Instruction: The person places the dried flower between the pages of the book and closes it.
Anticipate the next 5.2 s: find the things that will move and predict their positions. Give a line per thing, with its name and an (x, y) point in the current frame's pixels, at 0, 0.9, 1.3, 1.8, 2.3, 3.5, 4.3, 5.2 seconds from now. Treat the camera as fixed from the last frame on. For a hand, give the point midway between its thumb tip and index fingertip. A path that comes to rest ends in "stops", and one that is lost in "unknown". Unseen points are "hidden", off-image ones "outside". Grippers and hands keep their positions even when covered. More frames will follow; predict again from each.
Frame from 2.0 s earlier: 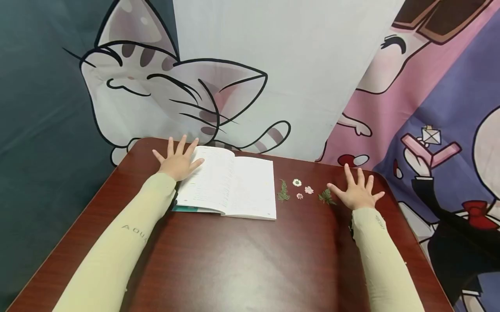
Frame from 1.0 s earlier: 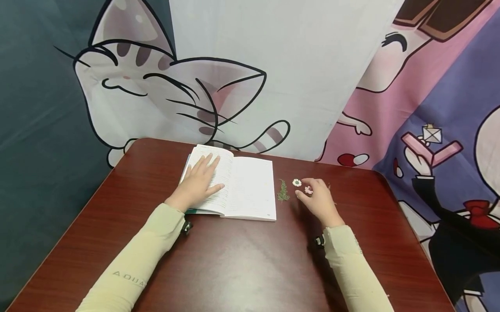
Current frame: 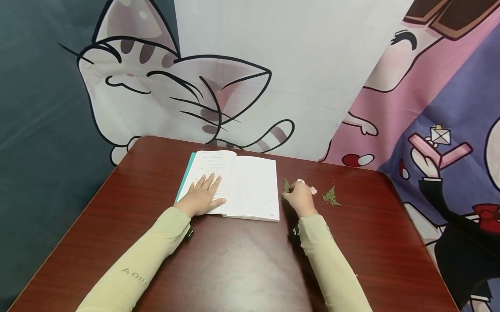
slender green fern sprig: (286, 188) (285, 188) (283, 188) (283, 186) (282, 185) (250, 176) (243, 179) (244, 179)
right hand: (286, 193) (285, 195) (287, 198) (286, 190) (284, 185) (251, 177) (244, 179) (248, 179)

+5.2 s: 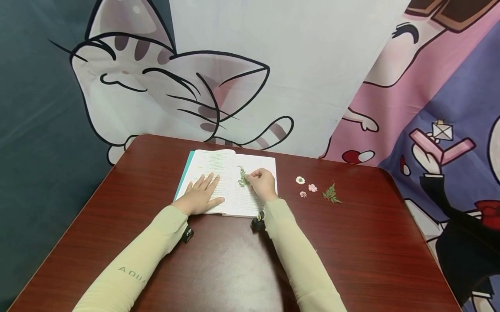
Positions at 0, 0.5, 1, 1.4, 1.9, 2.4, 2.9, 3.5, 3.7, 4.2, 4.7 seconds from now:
right hand: (247, 177) (264, 176) (274, 185) (274, 186) (273, 185) (267, 190) (259, 213) (264, 211) (265, 208) (271, 190) (270, 179)

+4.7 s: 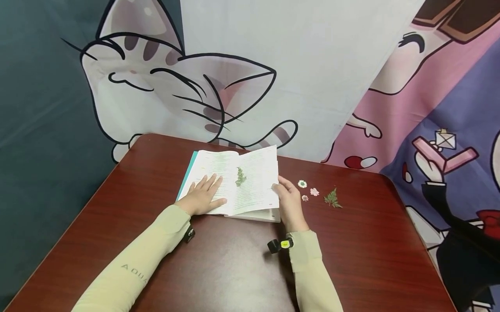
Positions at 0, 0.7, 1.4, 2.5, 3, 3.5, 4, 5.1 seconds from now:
left hand: (222, 189) (222, 189) (196, 166) (226, 184) (225, 189) unknown
right hand: (273, 181) (242, 180) (234, 179) (233, 180) (239, 180) (251, 181) (285, 176) (302, 183)

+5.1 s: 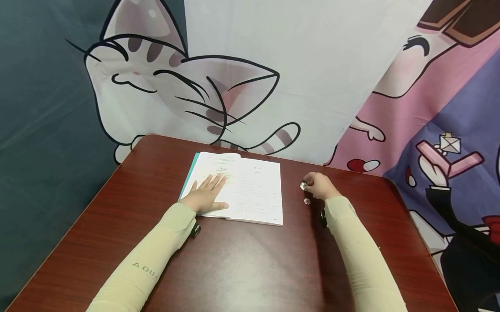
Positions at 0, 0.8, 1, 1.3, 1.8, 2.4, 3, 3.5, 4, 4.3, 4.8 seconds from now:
white dried daisy: (304, 185) (305, 186) (304, 187) (303, 188) (292, 186) (279, 184) (258, 180) (249, 178) stops
right hand: (305, 186) (306, 189) (306, 190) (304, 190) (292, 188) (277, 184) (258, 181) (248, 179) (248, 179) (249, 178) (251, 177)

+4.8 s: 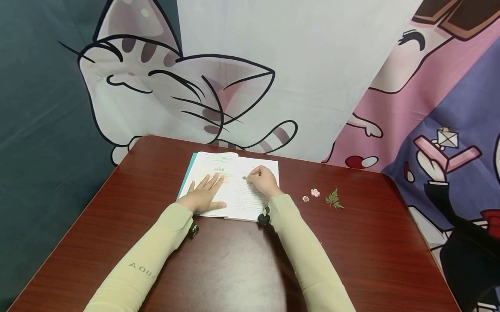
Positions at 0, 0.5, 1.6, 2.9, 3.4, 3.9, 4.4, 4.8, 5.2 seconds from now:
right hand: (249, 176) (264, 174) (275, 181) (269, 171) (242, 177) (234, 181) (230, 182) stops

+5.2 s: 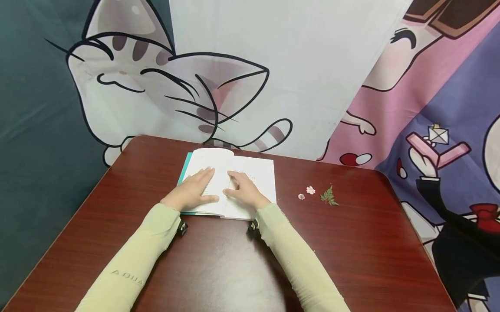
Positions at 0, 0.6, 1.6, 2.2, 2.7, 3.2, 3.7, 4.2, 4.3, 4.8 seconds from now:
small pink dried flower: (302, 197) (302, 197) (302, 197) (302, 197) (301, 197) (300, 197) (301, 197) (299, 197) (299, 196) (290, 192)
right hand: (224, 181) (226, 182) (271, 183) (300, 185) (303, 197) (302, 198) (303, 199) (303, 199) (301, 198) (292, 194)

